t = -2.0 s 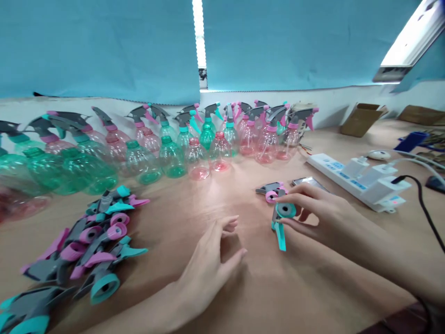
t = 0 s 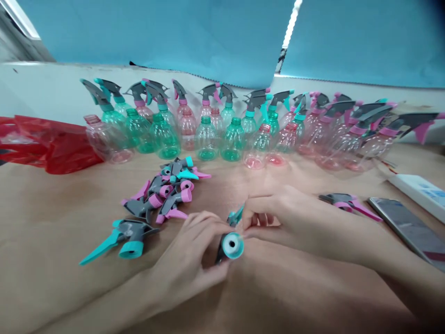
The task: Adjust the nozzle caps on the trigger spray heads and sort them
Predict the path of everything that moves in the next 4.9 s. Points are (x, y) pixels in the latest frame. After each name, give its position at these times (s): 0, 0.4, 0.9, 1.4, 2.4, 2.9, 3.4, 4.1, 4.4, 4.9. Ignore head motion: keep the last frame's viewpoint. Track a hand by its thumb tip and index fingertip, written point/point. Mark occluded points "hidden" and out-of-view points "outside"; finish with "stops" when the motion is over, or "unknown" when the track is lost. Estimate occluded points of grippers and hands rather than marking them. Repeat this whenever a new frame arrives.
teal and gray spray head: (231, 238) (243, 246) (241, 234) (237, 219) (232, 214) (229, 210) (230, 211) stops
left hand: (225, 255)/(238, 239) (247, 253)/(256, 245) (245, 243)/(252, 237) (234, 228)/(248, 222) (231, 219)/(243, 201) (230, 218)/(238, 201) (232, 219)/(239, 210) (233, 223)/(236, 218) (236, 225)/(236, 224) (237, 224)/(234, 226)
right hand: (248, 231)/(246, 235) (261, 239)/(270, 254) (263, 232)/(257, 250) (257, 221)/(256, 231) (243, 217)/(261, 212) (238, 216)/(260, 216) (248, 224)/(263, 218) (247, 227)/(253, 221) (256, 230)/(247, 231) (262, 230)/(250, 234)

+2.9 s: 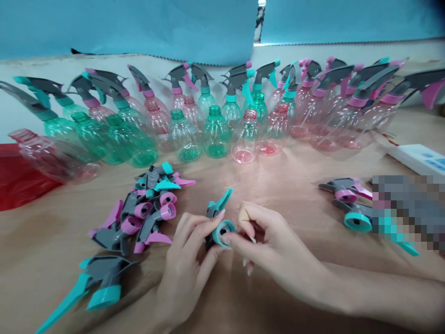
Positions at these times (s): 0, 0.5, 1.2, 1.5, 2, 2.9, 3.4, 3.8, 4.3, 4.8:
teal and gray spray head: (220, 225) (220, 227) (219, 231) (222, 231) (221, 231) (228, 232) (229, 234) (230, 236) (227, 234) (232, 237)
left hand: (221, 240)/(227, 218) (223, 242)/(230, 228) (224, 246)/(228, 239) (227, 250)/(228, 247) (230, 248)/(227, 247) (237, 249)/(234, 233) (236, 251)/(235, 233) (235, 250)/(236, 233) (232, 250)/(235, 235) (232, 254)/(239, 239)
right hand: (229, 241)/(255, 240) (242, 248)/(258, 246) (242, 249)/(247, 245) (253, 254)/(242, 263) (260, 254)/(246, 269) (254, 238)/(249, 251) (253, 241)/(252, 264) (250, 244)/(253, 267) (240, 242)/(234, 258) (251, 248)/(243, 257)

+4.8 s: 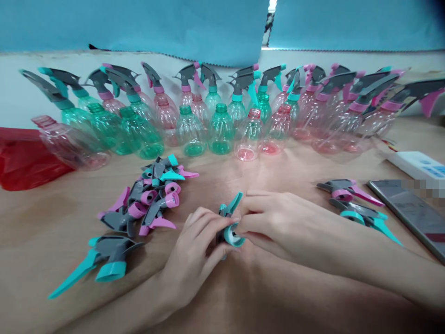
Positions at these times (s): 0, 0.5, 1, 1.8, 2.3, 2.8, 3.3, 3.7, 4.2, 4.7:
teal and gray spray head: (230, 226) (225, 225) (224, 225) (282, 256) (344, 215) (364, 191) (315, 195) stops
pink and gray spray head: (156, 213) (156, 213) (156, 213) (156, 213) (156, 213) (156, 213) (156, 213) (160, 210) (186, 233) (224, 244)
left hand: (230, 239)/(237, 226) (227, 237)/(235, 225) (229, 239)/(235, 224) (272, 258)/(273, 241) (310, 219)/(322, 209) (346, 202)/(345, 184) (208, 219)/(213, 210) (173, 213)/(170, 204) (191, 229)/(197, 219) (234, 242)/(239, 244)
right hand: (248, 232)/(240, 241) (237, 237)/(238, 241) (241, 235)/(238, 239) (274, 251)/(281, 259) (433, 218)/(407, 209) (422, 209)/(404, 200) (302, 223)/(293, 213) (217, 240)/(211, 232) (207, 225)/(206, 228) unknown

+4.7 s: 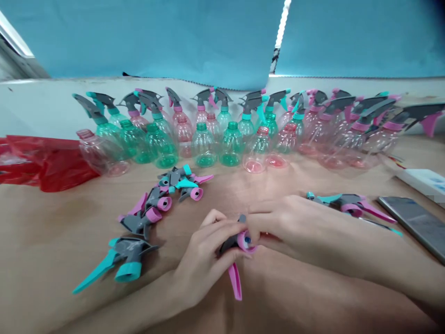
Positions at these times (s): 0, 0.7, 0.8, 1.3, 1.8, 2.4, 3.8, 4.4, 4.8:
pink and gray spray head: (236, 249) (233, 235) (233, 234) (236, 239) (236, 238) (231, 241) (232, 236) (236, 242) (236, 241)
left hand: (246, 248)/(251, 249) (242, 239)/(242, 223) (244, 238)/(241, 226) (249, 241)/(244, 230) (246, 244)/(244, 225) (237, 244)/(231, 227) (237, 238)/(237, 223) (245, 248)/(245, 234) (243, 247)/(243, 232)

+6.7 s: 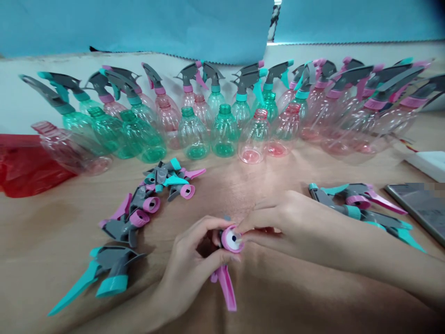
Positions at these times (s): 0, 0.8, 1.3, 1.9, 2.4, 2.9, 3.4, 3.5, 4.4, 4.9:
pink and gray spray head: (227, 249) (226, 247) (230, 254) (230, 252) (259, 257) (362, 261) (399, 196) (381, 195) (367, 201) (360, 204)
left hand: (234, 253)/(231, 230) (239, 254)/(233, 234) (238, 257)/(238, 239) (241, 253)/(239, 232) (265, 266)/(264, 242) (380, 269)/(367, 244) (366, 206)/(346, 193) (358, 204)/(339, 193) (235, 221)/(233, 209) (172, 198)/(184, 190)
right hand: (249, 242)/(248, 251) (242, 244)/(237, 247) (251, 250)/(255, 255) (245, 242)/(255, 252) (292, 303)/(269, 242) (405, 312)/(352, 255) (412, 197)/(372, 170) (393, 197)/(361, 173) (257, 197)/(253, 176) (214, 213)/(213, 207)

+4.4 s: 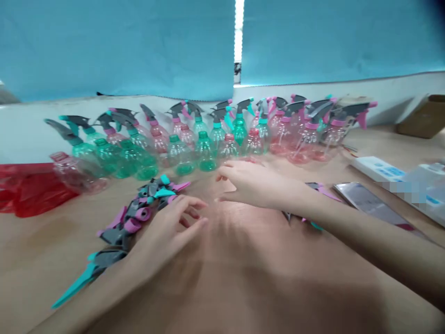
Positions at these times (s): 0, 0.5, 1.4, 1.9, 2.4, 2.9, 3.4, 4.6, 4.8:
pink and gray spray head: (174, 192) (167, 200) (205, 239) (207, 253) (191, 247) (197, 249) (194, 242) stops
left hand: (204, 217)/(205, 210) (160, 207)/(171, 201) (202, 249)/(208, 243) (210, 260)/(217, 251) (200, 254)/(202, 235) (200, 257)/(210, 239) (196, 252)/(206, 230) (199, 244)/(205, 229) (200, 243)/(204, 228)
right hand: (220, 199)/(220, 184) (194, 217)/(195, 213) (215, 238)/(215, 243) (219, 250)/(223, 255) (206, 242)/(207, 248) (218, 242)/(220, 255) (202, 244)/(210, 249) (214, 234)/(211, 237) (215, 232)/(211, 239)

